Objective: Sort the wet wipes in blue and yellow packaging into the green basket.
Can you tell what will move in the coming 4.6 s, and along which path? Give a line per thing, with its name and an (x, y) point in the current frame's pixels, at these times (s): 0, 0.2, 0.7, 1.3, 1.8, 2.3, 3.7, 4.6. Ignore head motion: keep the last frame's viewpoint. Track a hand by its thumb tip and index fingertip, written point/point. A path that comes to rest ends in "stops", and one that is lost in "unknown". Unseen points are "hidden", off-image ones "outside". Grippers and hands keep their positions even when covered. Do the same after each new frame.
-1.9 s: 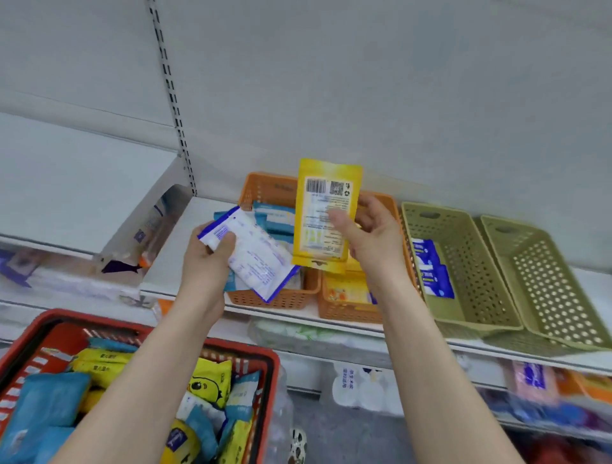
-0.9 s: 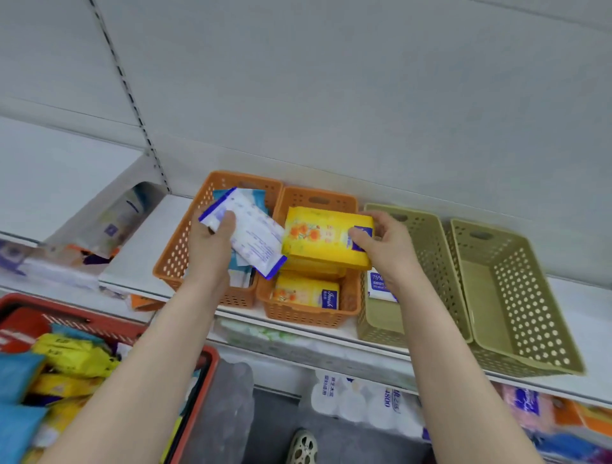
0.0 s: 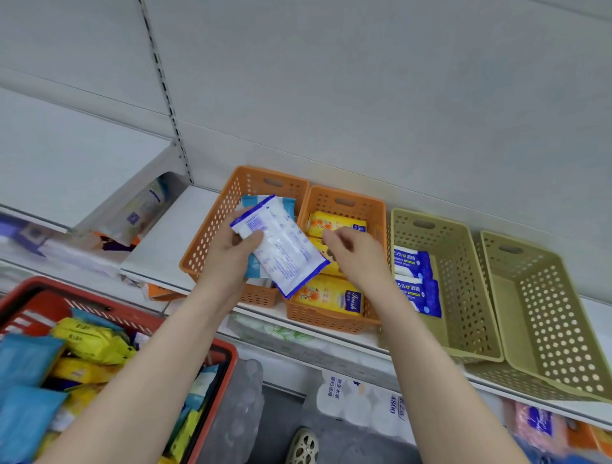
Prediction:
navy and white alcohol wipes pack: (280, 246) (295, 238) (325, 243) (457, 269) (410, 326) (421, 313) stops
light blue wipes pack: (256, 263) (259, 242) (301, 235) (369, 245) (371, 251) (387, 259) (257, 204) (259, 210)
left hand: (262, 232)/(259, 214) (268, 230)/(262, 209) (306, 238)/(290, 211) (363, 242)/(356, 211) (368, 248)/(353, 218) (380, 256)/(371, 224) (249, 230)/(252, 204) (173, 255)/(195, 247)
right hand: (324, 233)/(323, 245) (307, 239)/(304, 234) (375, 247)/(352, 220) (465, 280)/(479, 234) (414, 335)/(420, 320) (425, 246)/(416, 247) (278, 208)/(273, 202) (278, 255)/(262, 232)

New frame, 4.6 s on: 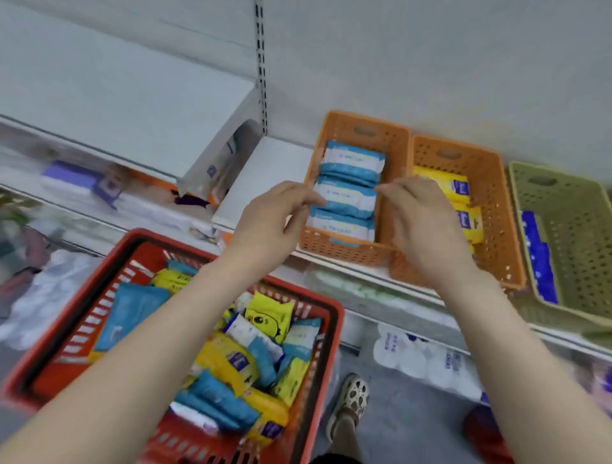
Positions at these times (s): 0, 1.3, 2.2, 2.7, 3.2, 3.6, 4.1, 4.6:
yellow duck wipes pack: (268, 317) (268, 317) (257, 311) (205, 326) (121, 313) (133, 312) (143, 304) (173, 316)
yellow duck wipes pack: (174, 281) (169, 294) (181, 270) (147, 328) (64, 315) (77, 310) (88, 300) (123, 309)
yellow duck wipes pack: hidden hidden (175, 281) (153, 326) hidden hidden hidden hidden
yellow floral wipes pack: (228, 362) (228, 362) (228, 362) (228, 362) (228, 362) (228, 362) (240, 315) (253, 344)
left hand: (301, 210)/(321, 202) (196, 309)/(198, 304) (175, 289)/(165, 265) (175, 312)/(197, 297) (102, 316)/(76, 297) (116, 313)/(90, 296) (126, 305)/(101, 283) (159, 317)/(138, 293)
right hand: (405, 213)/(386, 186) (294, 346)/(301, 325) (262, 313)/(263, 301) (204, 282)/(205, 279) (202, 361)/(203, 341) (225, 342)/(228, 331) (246, 333)/(246, 311) (249, 357)/(284, 321)

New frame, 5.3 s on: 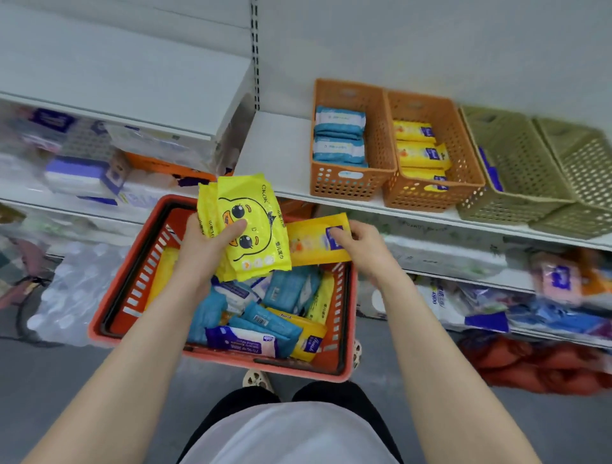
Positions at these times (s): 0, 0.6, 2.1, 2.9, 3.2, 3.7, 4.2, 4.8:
yellow duck wipes pack: (251, 226) (401, 126) (452, 72) (602, 122) outside (587, 142) (599, 135) (605, 136)
yellow duck wipes pack: (211, 215) (367, 114) (410, 89) (490, 139) (538, 128) (558, 119) (571, 108) (565, 112)
yellow duck wipes pack: hidden (336, 124) (372, 102) (440, 123) (486, 112) hidden hidden hidden
yellow floral wipes pack: (317, 240) (476, 130) (434, 118) stops
left hand: (249, 218)/(226, 209) (377, 126)/(350, 121) (398, 85)/(376, 87) (453, 128)/(442, 127) (501, 116)/(482, 119) (520, 115)/(503, 113) (528, 104)/(522, 102) (524, 108)/(518, 105)
right hand: (332, 229)/(328, 235) (501, 122)/(512, 124) (417, 92)/(415, 91) (538, 141)/(536, 135) outside (551, 156)/(535, 139) (559, 156)/(539, 140) (532, 166)/(534, 147)

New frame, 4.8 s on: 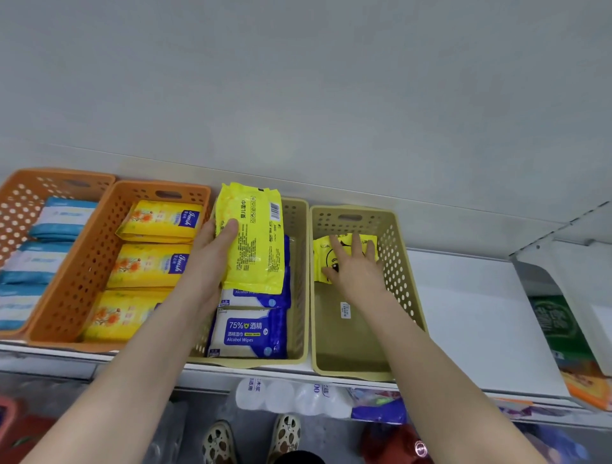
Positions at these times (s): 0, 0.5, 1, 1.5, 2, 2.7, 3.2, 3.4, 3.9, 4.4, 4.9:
yellow duck wipes pack: (344, 257) (345, 260) (348, 282) stops
yellow duck wipes pack: (252, 239) (276, 245) (359, 227) (305, 256) (373, 249) (348, 260) (349, 259) (359, 269) stops
yellow duck wipes pack: hidden hidden (281, 245) (277, 280) (267, 238) (273, 238) (288, 237) (297, 238) (331, 250) (362, 254) (352, 308)
left hand: (235, 220)/(239, 211) (253, 226)/(259, 220) (277, 230)/(273, 220) (292, 244)/(284, 226) (266, 228)/(261, 216) (269, 231)/(265, 217) (276, 235)/(278, 220) (284, 236)/(284, 220) (302, 255)/(288, 221) (326, 263)/(333, 227) (320, 295)/(325, 271)
right hand: (327, 266)/(336, 237) (322, 279)/(326, 259) (352, 213)/(362, 210) (332, 246)/(333, 229) (389, 241)/(413, 222) (364, 274)/(353, 238) (345, 275)/(340, 241) (335, 227)/(329, 226) (392, 263)/(360, 242) (375, 253)/(380, 236) (345, 307)/(338, 270)

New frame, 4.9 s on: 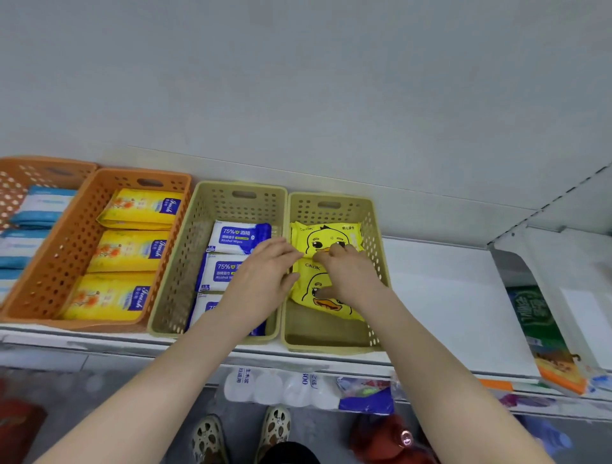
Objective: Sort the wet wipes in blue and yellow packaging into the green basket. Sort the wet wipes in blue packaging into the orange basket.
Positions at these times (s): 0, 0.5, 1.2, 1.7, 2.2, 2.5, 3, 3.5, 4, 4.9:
yellow duck wipes pack: (314, 258) (314, 258) (314, 258) (314, 258) (323, 248) (317, 249) (323, 247) (321, 248) (312, 251) hidden
yellow duck wipes pack: (326, 239) (323, 242) (327, 254) (337, 289) (332, 284) (330, 286) (333, 286) (322, 288) (320, 302) hidden
yellow duck wipes pack: (325, 289) (326, 289) (330, 293) (337, 329) (337, 329) (337, 329) (337, 329) (337, 329) (337, 329) hidden
left hand: (295, 276)/(300, 254) (295, 273)/(300, 254) (294, 272)/(299, 255) (317, 297)/(323, 275) (317, 310)/(328, 294) (328, 313)/(331, 296) (336, 326)/(327, 275) (333, 339)/(348, 303) (304, 295)/(312, 273) outside
right hand: (323, 291)/(316, 255) (342, 251)/(328, 241) (327, 285)/(324, 259) (351, 282)/(324, 256) (338, 262)/(329, 259) (325, 266)/(323, 245) (334, 258)/(331, 236) (343, 275)/(328, 249) (328, 250)/(323, 222) outside

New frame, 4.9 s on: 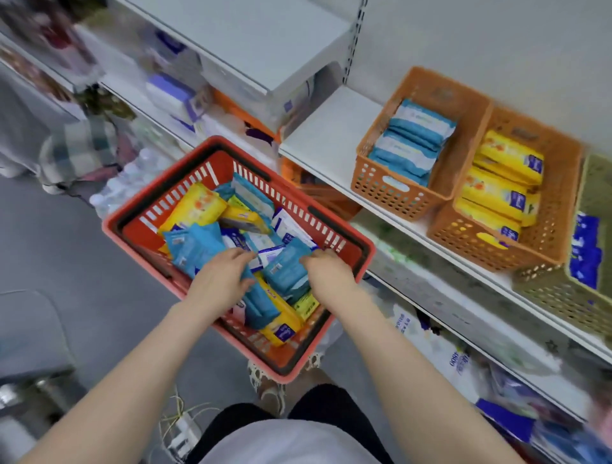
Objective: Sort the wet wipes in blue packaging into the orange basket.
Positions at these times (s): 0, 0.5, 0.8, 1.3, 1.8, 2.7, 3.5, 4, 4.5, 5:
light blue wipes pack: (288, 266) (290, 231) (227, 213) (223, 210) (229, 210) (187, 199) (178, 190) (190, 181) (228, 180) (311, 189)
light blue wipes pack: hidden (279, 270) (285, 260) (266, 228) (236, 224) (181, 207) hidden hidden hidden hidden
light blue wipes pack: hidden hidden hidden (253, 252) (239, 236) (214, 206) (192, 204) (202, 199) (231, 187) (321, 202)
light blue wipes pack: (260, 304) (260, 304) (260, 304) (260, 304) (260, 304) (260, 304) (253, 289) (274, 279) (267, 238) (349, 239)
navy and white alcohol wipes pack: (238, 310) (238, 310) (238, 310) (238, 310) (238, 310) (238, 310) (233, 302) (304, 240) (303, 220) (437, 281)
left hand: (254, 279)/(255, 250) (269, 226)/(276, 229) (235, 222)/(235, 211) (231, 185)/(245, 220) (232, 204)/(246, 213) (201, 184)/(219, 193) (197, 204)/(199, 187) (205, 197)/(208, 177) (251, 214)/(255, 191) (345, 235)/(348, 203)
right hand: (320, 275)/(305, 261) (299, 215)/(296, 213) (313, 284)/(302, 273) (306, 228)/(285, 242) (247, 240)/(252, 220) (231, 233)/(217, 210) (216, 300)/(246, 264) (273, 234)/(293, 222) (274, 214)/(288, 210) (433, 300)/(479, 285)

